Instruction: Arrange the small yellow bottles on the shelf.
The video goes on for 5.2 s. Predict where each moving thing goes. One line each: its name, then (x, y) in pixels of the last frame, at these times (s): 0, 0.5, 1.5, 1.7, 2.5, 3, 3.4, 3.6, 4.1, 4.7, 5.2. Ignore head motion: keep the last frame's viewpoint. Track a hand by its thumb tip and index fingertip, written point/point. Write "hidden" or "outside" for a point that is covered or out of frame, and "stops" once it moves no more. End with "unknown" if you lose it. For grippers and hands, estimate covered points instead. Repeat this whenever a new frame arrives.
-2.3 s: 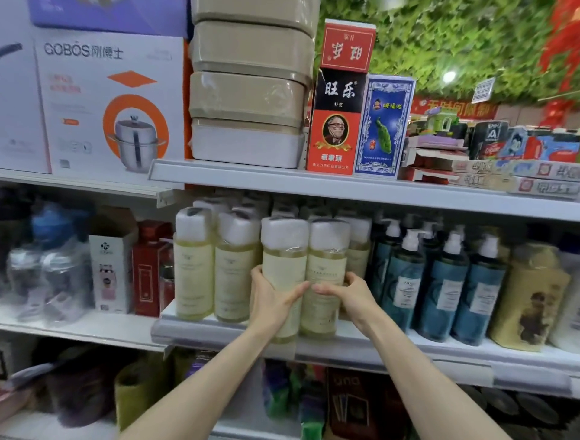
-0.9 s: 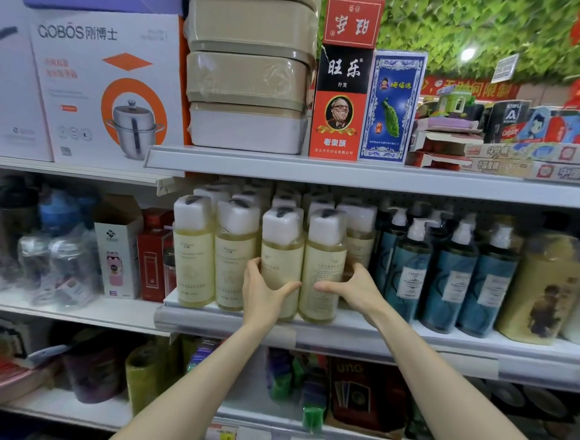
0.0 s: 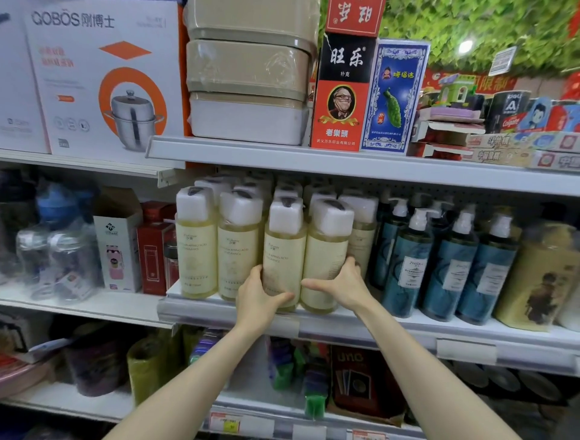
left hand: (294, 291)/(266, 264) (292, 291)/(263, 267) (290, 290)/(263, 273) (289, 288)/(263, 272) (285, 285)/(257, 273) (345, 302)/(319, 282) (467, 404)/(432, 384) outside outside outside outside
right hand: (301, 280)/(339, 257) (307, 281)/(336, 260) (307, 290)/(331, 267) (308, 290)/(330, 267) (306, 288)/(327, 266) (365, 292)/(367, 277) (499, 388)/(491, 375) outside/(516, 435) outside outside outside

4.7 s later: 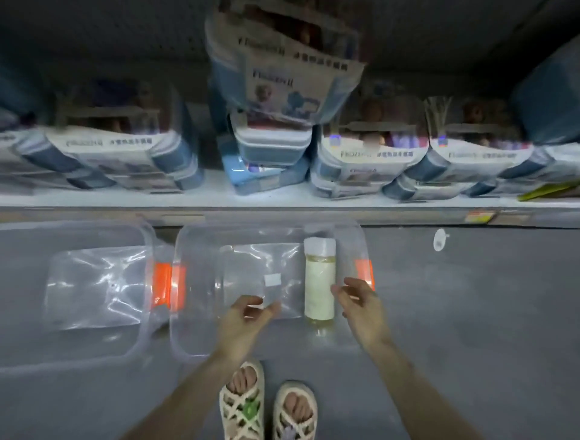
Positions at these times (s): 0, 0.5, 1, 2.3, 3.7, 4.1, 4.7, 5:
left hand: (280, 301)/(267, 301) (280, 277)/(274, 275) (285, 293)/(271, 288) unknown
right hand: (331, 288)/(338, 281) (302, 271)/(324, 261) (303, 279)/(325, 261) unknown

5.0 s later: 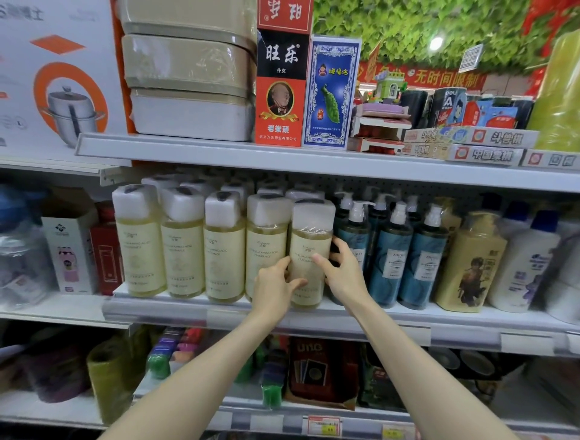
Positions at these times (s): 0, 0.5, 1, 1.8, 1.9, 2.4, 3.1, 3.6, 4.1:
yellow bottle with white cap: (140, 241) (140, 241) (140, 241) (140, 241) (140, 241) (140, 241) (140, 239) (143, 236) (148, 232)
left hand: (309, 274)/(296, 257) (307, 276)/(290, 250) (293, 273)/(277, 246) (159, 274)/(141, 256) (140, 271)/(123, 255) (117, 257)/(114, 235) (130, 251)/(130, 229) (135, 249)/(135, 228) (139, 244)/(139, 225)
right hand: (313, 251)/(325, 233) (315, 252)/(324, 233) (319, 248)/(333, 231) (211, 254)/(222, 240) (190, 254)/(203, 239) (132, 256)/(161, 239) (139, 250)/(161, 237) (143, 241)/(161, 233) (140, 230)/(163, 230)

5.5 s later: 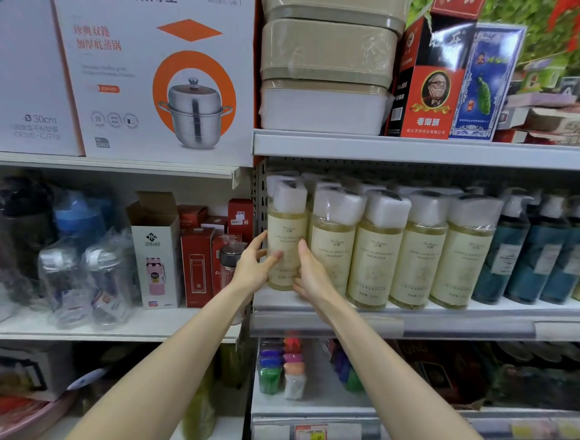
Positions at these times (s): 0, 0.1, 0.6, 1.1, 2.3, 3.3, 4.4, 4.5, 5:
left hand: (282, 250)/(266, 228) (282, 251)/(266, 228) (281, 251)/(264, 229) (302, 257)/(293, 244) (322, 252)/(312, 240) (320, 245)/(312, 235) (348, 254)/(345, 249) (357, 254)/(349, 245) (380, 255)/(363, 246)
right hand: (297, 235)/(293, 237) (297, 236)/(293, 238) (301, 239)/(295, 238) (349, 256)/(341, 249) (349, 244)/(339, 241) (343, 240)/(335, 239) (397, 254)/(388, 255) (406, 256)/(397, 249) (407, 250)/(388, 243)

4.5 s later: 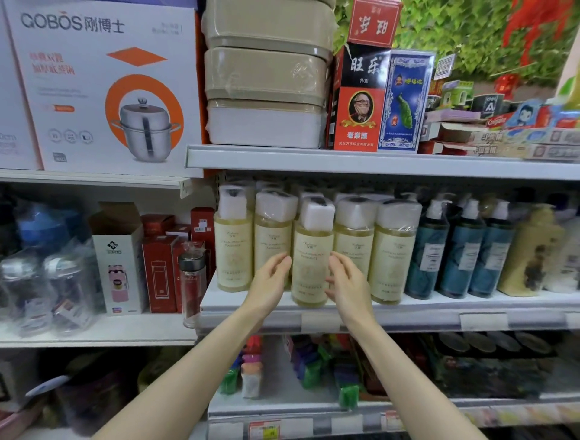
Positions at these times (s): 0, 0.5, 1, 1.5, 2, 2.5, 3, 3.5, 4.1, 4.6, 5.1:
yellow bottle with white cap: (313, 252) (316, 252) (316, 251) (314, 251) (315, 250) (315, 247) (314, 244) (313, 244) stops
left hand: (288, 255)/(286, 247) (307, 255)/(299, 248) (308, 247)/(300, 245) (305, 253)/(293, 246) (304, 256)/(297, 245) (305, 252)/(296, 244) (304, 250)/(298, 243) (300, 250)/(298, 245) (300, 247)/(297, 241) (312, 253)/(316, 254) (343, 250)/(336, 243)
right hand: (330, 255)/(323, 249) (328, 250)/(321, 245) (333, 251)/(324, 245) (330, 252)/(325, 246) (334, 250)/(324, 249) (332, 246)/(323, 245) (329, 244)/(321, 244) (325, 248)/(318, 248) (323, 244)/(316, 247) (351, 255)/(339, 257) (375, 245)/(365, 241)

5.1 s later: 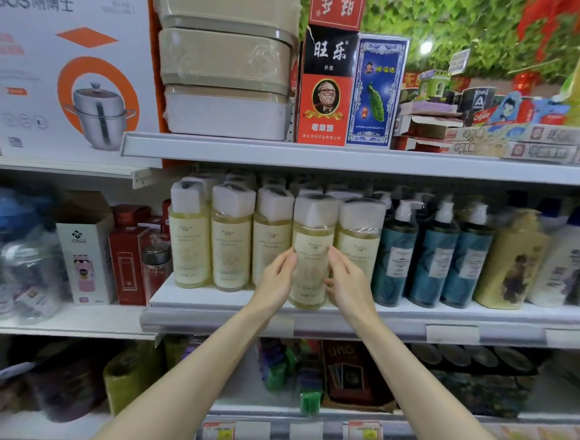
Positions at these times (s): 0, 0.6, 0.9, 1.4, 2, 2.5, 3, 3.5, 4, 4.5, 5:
yellow bottle with white cap: (312, 251) (315, 251) (314, 250) (312, 247) (313, 244) stops
left hand: (295, 251)/(293, 242) (301, 252)/(295, 242) (301, 251)/(295, 242) (300, 247)/(294, 241) (300, 246)/(313, 250) (300, 242)/(313, 253) (301, 242)/(308, 248) (304, 252)/(307, 248) (342, 263)/(332, 250) (352, 262)/(337, 250) (348, 256)/(331, 246)
right hand: (328, 247)/(325, 242) (333, 249)/(325, 240) (331, 248)/(323, 239) (328, 243)/(323, 240) (326, 240)/(319, 238) (324, 238)/(317, 238) (323, 237)/(310, 239) (331, 250)/(324, 244) (370, 266)/(370, 251) (370, 264)/(371, 246) (372, 254)/(369, 245)

